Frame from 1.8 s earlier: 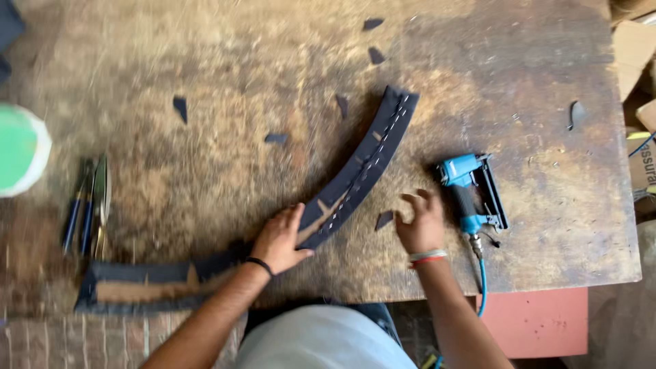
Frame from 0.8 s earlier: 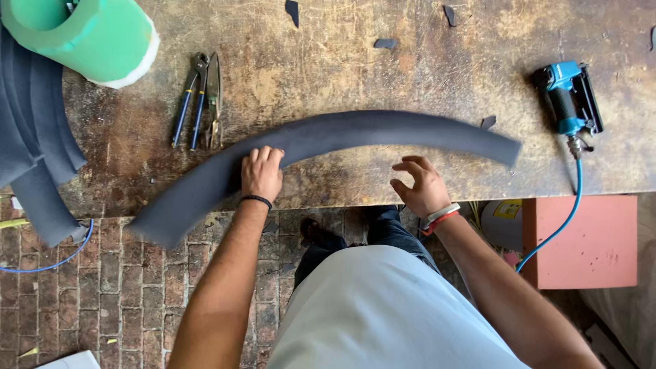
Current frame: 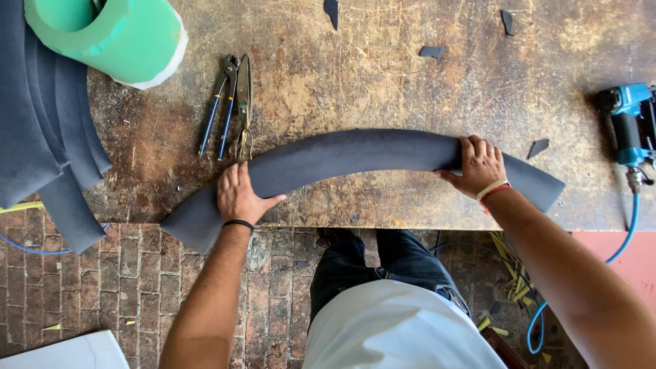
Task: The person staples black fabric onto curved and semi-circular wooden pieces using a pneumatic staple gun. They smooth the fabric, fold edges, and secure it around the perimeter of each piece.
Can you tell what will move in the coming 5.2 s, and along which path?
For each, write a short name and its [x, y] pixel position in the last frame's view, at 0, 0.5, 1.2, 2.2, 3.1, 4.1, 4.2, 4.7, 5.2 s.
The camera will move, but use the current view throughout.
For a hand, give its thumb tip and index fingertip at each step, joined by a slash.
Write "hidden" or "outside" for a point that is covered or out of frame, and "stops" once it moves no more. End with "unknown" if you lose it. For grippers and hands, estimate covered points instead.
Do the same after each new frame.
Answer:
curved wooden piece covered in black fabric: [359, 150] [365, 162] [330, 166] [351, 144] [350, 139] [398, 140] [404, 138] [431, 139] [431, 139]
curved wooden piece covered in black fabric: [15, 103] [15, 103] [15, 103] [15, 103] [15, 103] [15, 103] [15, 103] [15, 103] outside
left hand: [283, 199]/[240, 160] [344, 185]/[319, 137] [416, 193]/[417, 145] [291, 184]/[278, 149] [234, 223]/[194, 184] [224, 180]/[211, 157] [203, 164]/[198, 143] [118, 112]/[93, 87] [89, 107]/[17, 83]
right hand: [437, 175]/[463, 135] [432, 184]/[460, 144] [436, 192]/[458, 152] [434, 170]/[466, 137] [342, 168]/[352, 118] [362, 152]/[352, 119] [333, 155]/[334, 125] [236, 155]/[237, 136] [201, 146]/[207, 129]

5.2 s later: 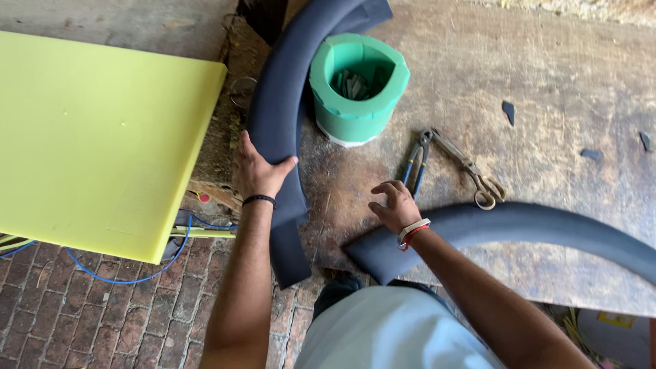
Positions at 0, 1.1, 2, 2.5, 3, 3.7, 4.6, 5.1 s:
curved wooden piece covered in black fabric: [518, 221] [518, 221] [518, 221] [518, 221] [518, 221] [518, 221] [575, 222] [498, 101]
curved wooden piece covered in black fabric: [282, 87] [376, 61] [513, 224] [505, 219] [505, 219] [505, 219] [569, 231] [532, 176]
curved wooden piece covered in black fabric: [305, 143] [305, 143] [305, 143] [275, 76] [337, 87] [487, 220] [505, 242] [518, 239]
left hand: [292, 159]/[242, 132] [334, 186]/[306, 165] [388, 255]/[382, 223] [281, 161]/[224, 136] [324, 185]/[275, 141] [404, 250]/[384, 203] [396, 288]/[386, 266] [415, 340]/[378, 274]
right hand: [371, 205]/[374, 191] [349, 135]/[360, 124] [421, 255]/[419, 258] [383, 206]/[379, 208] [404, 190]/[400, 179] [456, 245]/[447, 249] [489, 250]/[450, 248] [467, 271]/[442, 236]

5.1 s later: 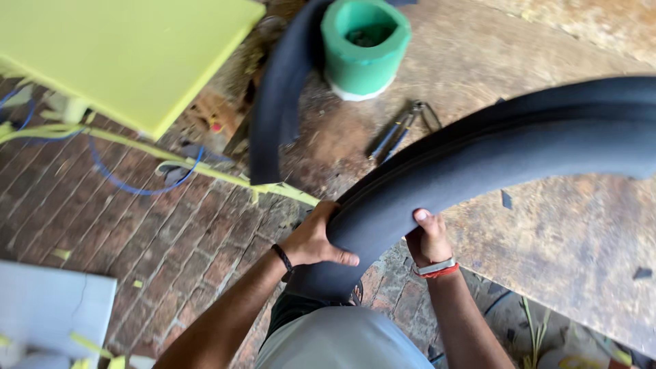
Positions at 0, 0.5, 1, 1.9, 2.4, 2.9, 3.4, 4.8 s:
curved wooden piece covered in black fabric: [507, 108] [216, 43] [5, 107] outside outside outside outside hidden
curved wooden piece covered in black fabric: [492, 128] [136, 95] outside outside outside outside outside hidden
curved wooden piece covered in black fabric: [461, 169] [162, 142] outside outside outside outside outside outside
left hand: [356, 264]/[345, 209] [208, 284]/[167, 239] [17, 306]/outside outside outside outside outside outside
right hand: [420, 212]/[411, 189] [202, 228]/[213, 180] outside outside outside outside outside outside

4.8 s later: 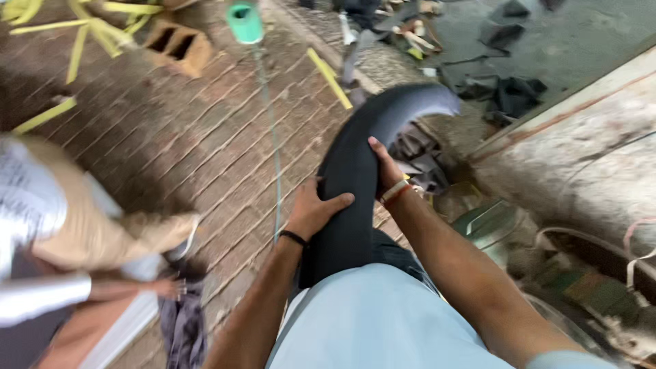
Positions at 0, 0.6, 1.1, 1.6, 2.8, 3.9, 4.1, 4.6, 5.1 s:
curved wooden piece covered in black fabric: [354, 159] [435, 13] outside outside outside outside outside outside outside
left hand: [346, 199]/[318, 180] outside outside outside outside outside outside outside outside
right hand: [371, 139]/[349, 148] outside outside outside outside outside outside outside outside

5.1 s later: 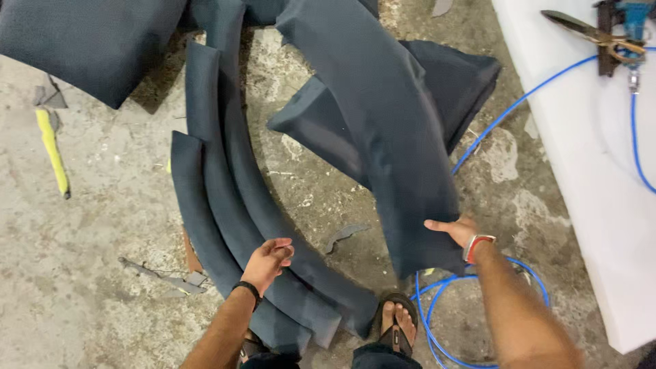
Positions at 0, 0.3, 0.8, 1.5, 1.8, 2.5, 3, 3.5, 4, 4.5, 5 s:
long curved black fabric strip: [390, 128] [366, 149] [285, 199] [284, 163] [288, 155] [295, 157] [241, 241] outside outside outside outside
fan-shaped black fabric piece: [441, 92] [441, 92] [441, 92] [393, 102] [393, 120] [413, 128] outside hidden hidden hidden hidden
left hand: [289, 249]/[289, 242] [320, 293]/[309, 274] [282, 330]/[284, 325] [284, 316]/[257, 320] [283, 312]/[255, 316] [312, 324]/[278, 316] outside unknown
right hand: [426, 223]/[445, 221] [395, 247]/[411, 252] [377, 258]/[382, 259] [410, 112]/[431, 67] [409, 121]/[434, 91] [448, 147]/[460, 124] outside unknown

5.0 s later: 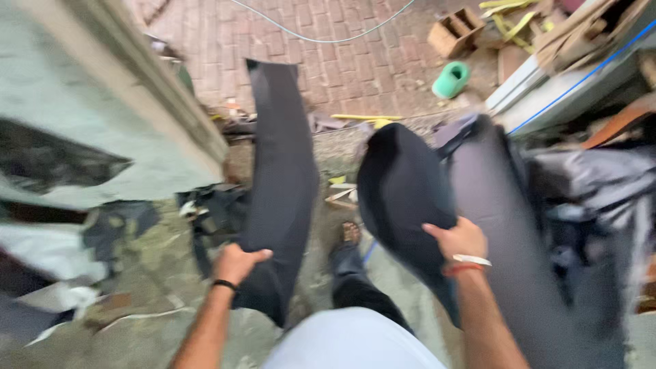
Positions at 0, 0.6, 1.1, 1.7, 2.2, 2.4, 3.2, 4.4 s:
long curved black fabric strip: [281, 184] [254, 9] outside outside outside outside outside outside
fan-shaped black fabric piece: [407, 200] [329, 5] outside outside outside outside outside outside
left hand: [267, 254]/[243, 255] [253, 58]/[242, 70] outside outside outside outside outside outside
right hand: [424, 227]/[449, 227] [348, 11]/[370, 11] outside outside outside outside outside outside

